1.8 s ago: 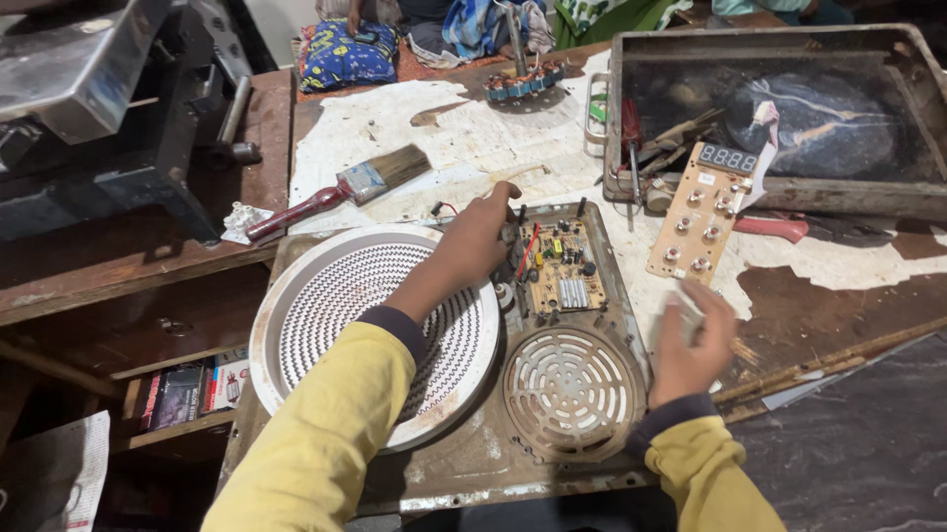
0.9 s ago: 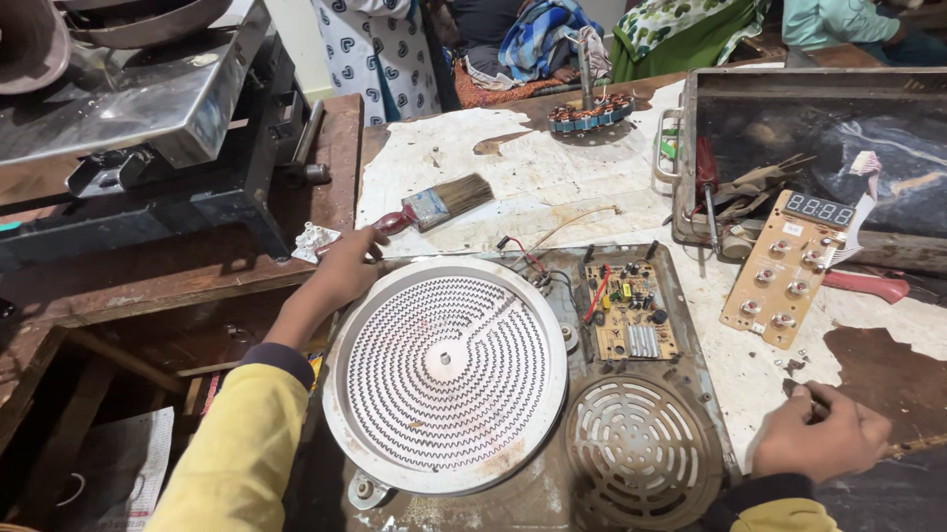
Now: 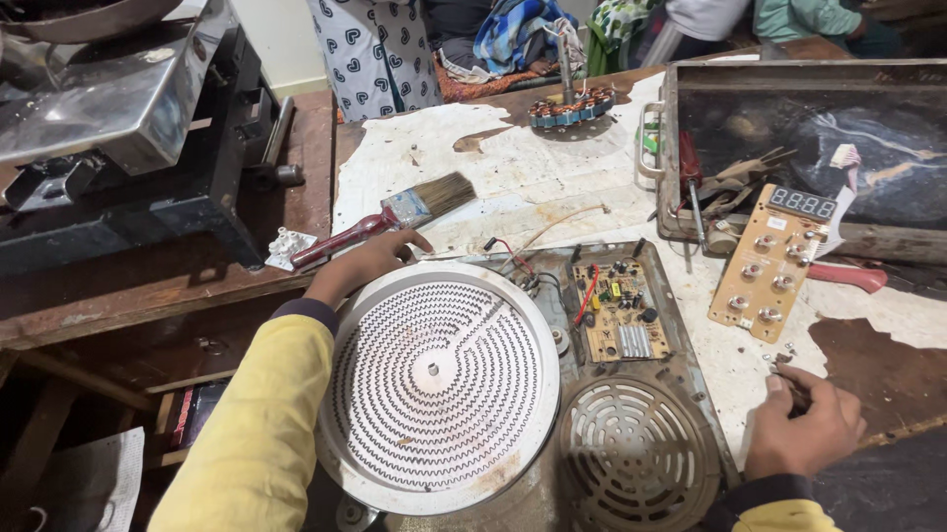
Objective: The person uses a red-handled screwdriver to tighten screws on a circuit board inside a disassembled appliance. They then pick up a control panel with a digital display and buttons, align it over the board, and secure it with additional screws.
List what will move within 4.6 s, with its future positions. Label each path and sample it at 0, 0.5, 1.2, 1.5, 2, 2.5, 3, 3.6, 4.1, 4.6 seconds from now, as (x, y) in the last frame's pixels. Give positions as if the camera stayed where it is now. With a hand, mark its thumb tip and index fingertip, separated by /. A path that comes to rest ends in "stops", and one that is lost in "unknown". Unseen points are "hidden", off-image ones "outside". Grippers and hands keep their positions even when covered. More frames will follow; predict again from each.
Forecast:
red-handled screwdriver: (691, 171) (691, 171) (698, 171) (710, 170) (707, 326) (695, 321) (697, 327) (663, 333) (660, 336) (645, 327)
left hand: (428, 273)/(443, 248) (627, 182)/(601, 151) (718, 187)/(673, 129) (677, 198)/(663, 104) (565, 374)/(622, 279) (567, 371)/(616, 281) (562, 374)/(615, 298) (542, 382)/(582, 289) (530, 384)/(591, 286) (509, 353)/(541, 271)
right hand: (775, 389)/(779, 382) (763, 387)/(769, 388) (751, 376)/(767, 384) (737, 379)/(754, 379) (728, 384)/(740, 376) (708, 382)/(727, 373) (779, 420)/(789, 398) (778, 425)/(814, 381) (773, 358)/(783, 340) (765, 354)/(776, 343)

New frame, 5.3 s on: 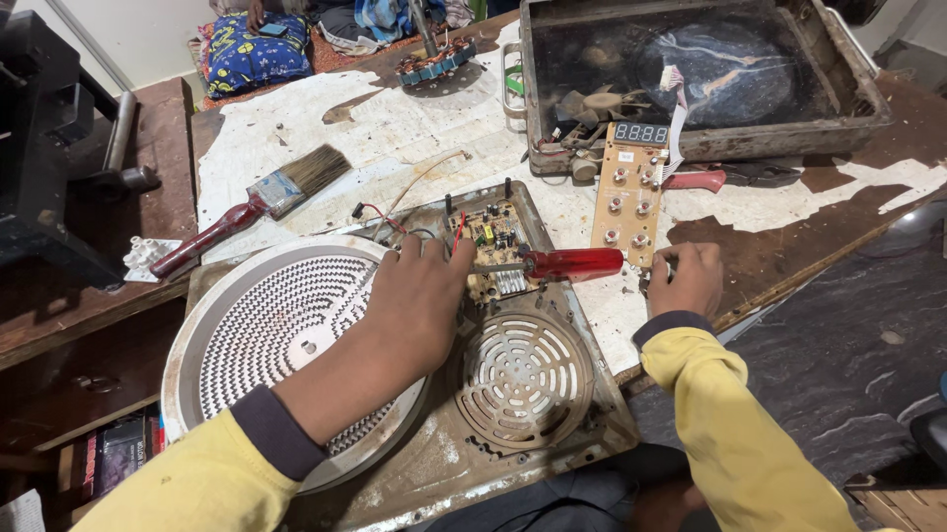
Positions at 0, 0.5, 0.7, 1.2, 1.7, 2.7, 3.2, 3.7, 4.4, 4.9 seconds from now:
red-handled screwdriver: (546, 265) (581, 262) (595, 261) (626, 237) (577, 108) (403, 167) (395, 167) (409, 165) (431, 181) (403, 173)
left hand: (432, 316)/(459, 245) (554, 296)/(568, 232) (579, 284)/(587, 234) (584, 262)/(647, 191) (573, 143)/(547, 57) (414, 160)/(262, 119) (404, 162)/(254, 124) (433, 164)/(252, 91) (466, 190)/(289, 127) (422, 179)/(268, 111)
right hand: (654, 254)/(664, 253) (654, 250)/(664, 247) (661, 245)/(668, 242) (694, 244)/(700, 242) (586, 222)/(586, 218) (547, 240)/(541, 239) (543, 240)/(539, 238) (548, 253)/(542, 248) (546, 253)/(544, 244) (547, 259)/(542, 254)

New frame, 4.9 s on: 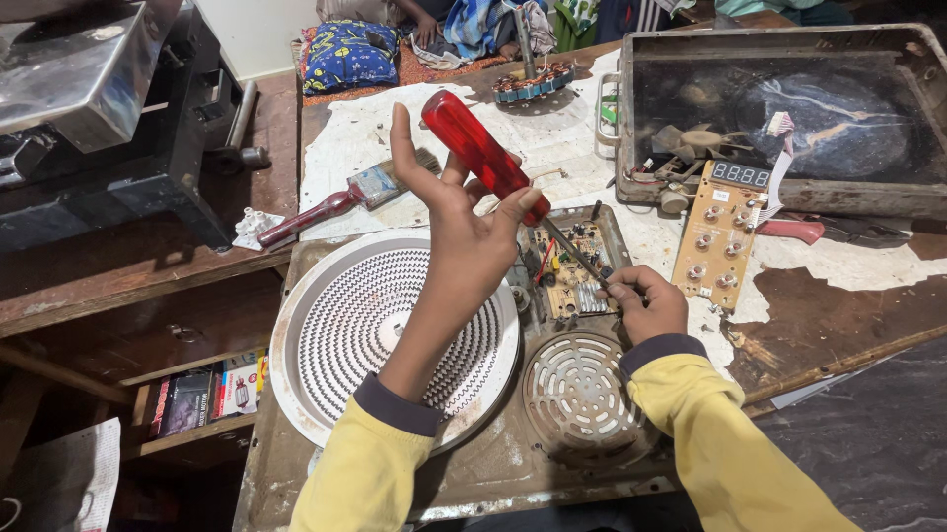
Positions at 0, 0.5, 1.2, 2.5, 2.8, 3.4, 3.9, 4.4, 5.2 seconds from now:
red-handled screwdriver: (511, 183) (511, 184) (497, 186) (501, 173) (497, 166) (512, 169) (508, 172) (502, 174) (489, 166)
left hand: (524, 191)/(406, 114) (525, 196)/(411, 111) (513, 186)/(388, 122) (520, 180)/(407, 141) (522, 176)/(429, 131) (539, 186)/(473, 143) (532, 189)/(464, 146) (520, 183)/(446, 136) (510, 169)/(428, 117)
right hand: (614, 286)/(610, 281) (615, 284)/(610, 277) (614, 281)/(608, 277) (607, 238)/(587, 248) (579, 220)/(559, 233) (565, 213)/(558, 233) (563, 216)/(555, 232) (559, 229)/(554, 234) (552, 284)/(562, 238)

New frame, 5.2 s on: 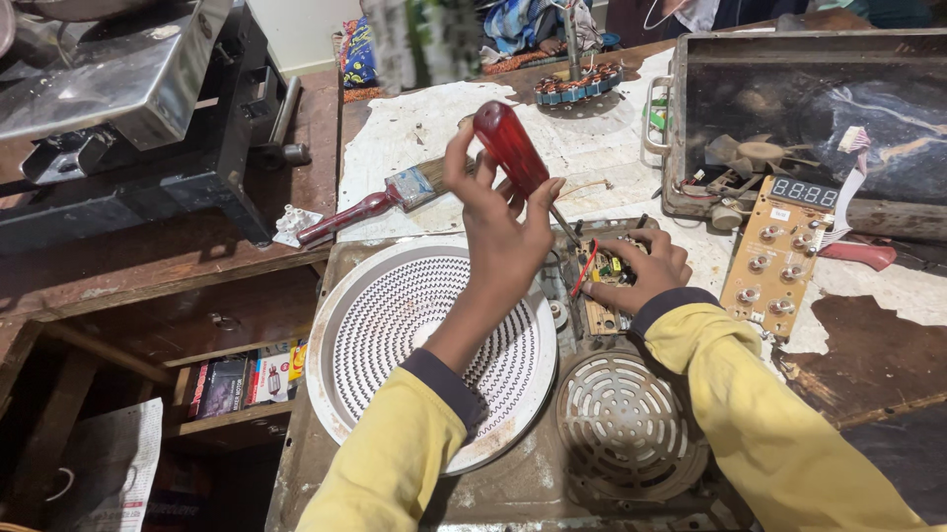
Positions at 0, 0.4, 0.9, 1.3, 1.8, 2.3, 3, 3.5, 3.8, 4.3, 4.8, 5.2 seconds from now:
red-handled screwdriver: (531, 177) (580, 128) (589, 96) (579, 119) (574, 131) (589, 135) (590, 140) (597, 143) (604, 145) (586, 141) (588, 157) (583, 156)
left hand: (552, 180)/(471, 125) (591, 146)/(540, 38) (632, 71)/(577, 43) (609, 93)/outside (622, 33)/outside (640, 20)/outside (636, 18)/outside (654, 3)/outside (657, 18)/outside (623, 28)/(626, 1) (627, 53)/(605, 31) (626, 41)/(603, 24)
right hand: (586, 295)/(599, 248) (588, 303)/(602, 247) (593, 325)/(641, 258) (600, 327)/(640, 275) (612, 336)/(664, 288) (612, 334)/(646, 309) (614, 331)/(643, 310) (615, 330)/(642, 308) (611, 331)/(640, 309) (609, 331)/(639, 306) (606, 328)/(637, 280) (607, 330)/(638, 280)

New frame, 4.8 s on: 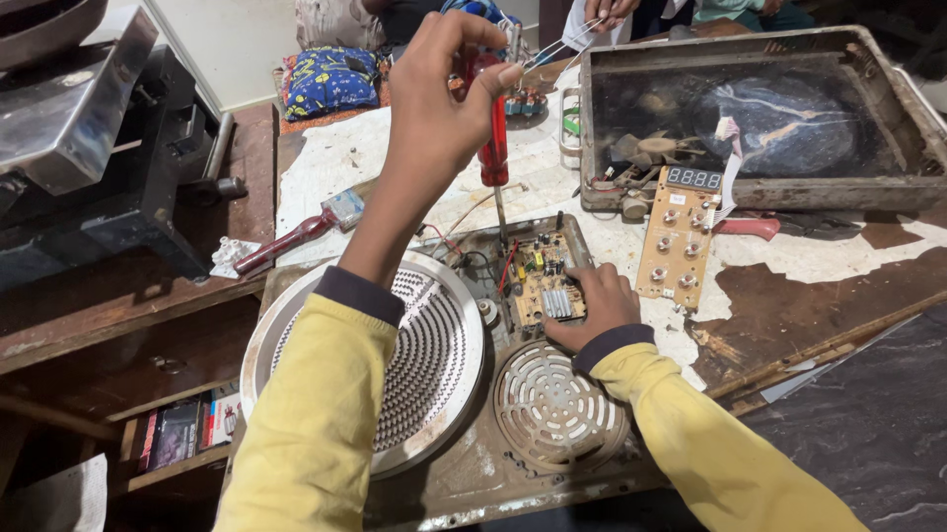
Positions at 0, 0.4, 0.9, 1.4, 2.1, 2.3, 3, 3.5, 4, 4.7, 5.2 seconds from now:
red-handled screwdriver: (494, 160) (491, 160) (486, 208) (501, 218) (510, 186) (501, 231) (457, 91) (497, 221) (493, 166) (489, 168) (470, 78)
left hand: (513, 66)/(490, 47) (511, 56)/(489, 42) (450, 71)/(463, 65) (514, 79)/(514, 106) (503, 73)/(509, 94) (444, 59)/(456, 65) (460, 40)/(460, 63) (437, 37)/(444, 53) (507, 44)/(489, 82) (487, 44)/(482, 83) (479, 49)/(463, 48)
right hand: (548, 321)/(570, 273) (549, 322)/(571, 272) (548, 325)/(557, 285) (549, 326)/(557, 285) (548, 329)/(556, 287) (547, 329)/(555, 288) (545, 329)/(553, 289) (547, 327)/(555, 289) (546, 327)/(557, 292) (543, 325)/(555, 291) (565, 308)/(563, 295)

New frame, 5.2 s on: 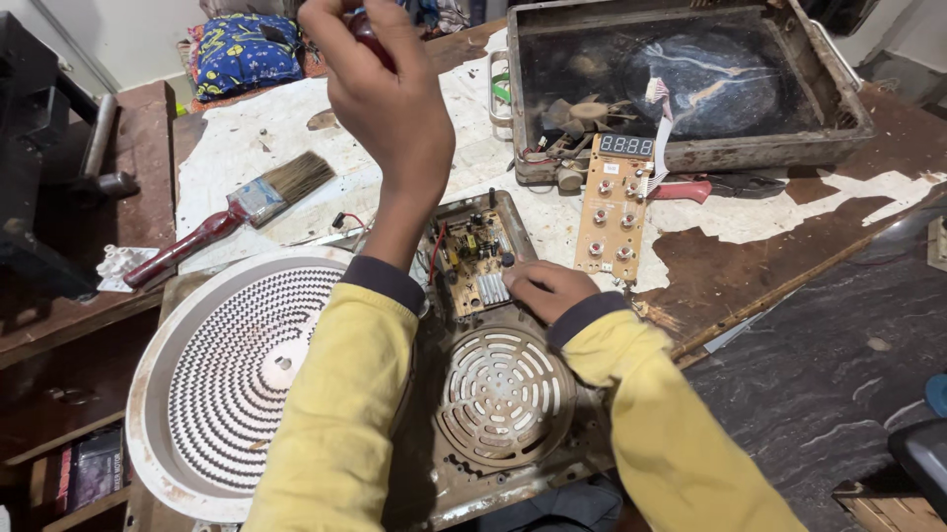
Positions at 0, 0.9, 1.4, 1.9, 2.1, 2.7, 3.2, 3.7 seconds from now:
red-handled screwdriver: (370, 38) (419, 185) stops
left hand: (375, 3)/(358, 3) outside/(360, 4) outside/(366, 36) (386, 1)/(362, 57) (389, 5)/(361, 61) (382, 3)/(362, 64) (375, 1)/(366, 56) outside/(368, 28)
right hand: (509, 286)/(507, 273) (613, 292)/(622, 281) (619, 286)/(627, 280) (619, 287)/(628, 284) (618, 288)/(630, 291) (619, 291)/(628, 285) (614, 291)/(620, 283) (607, 285)/(611, 283)

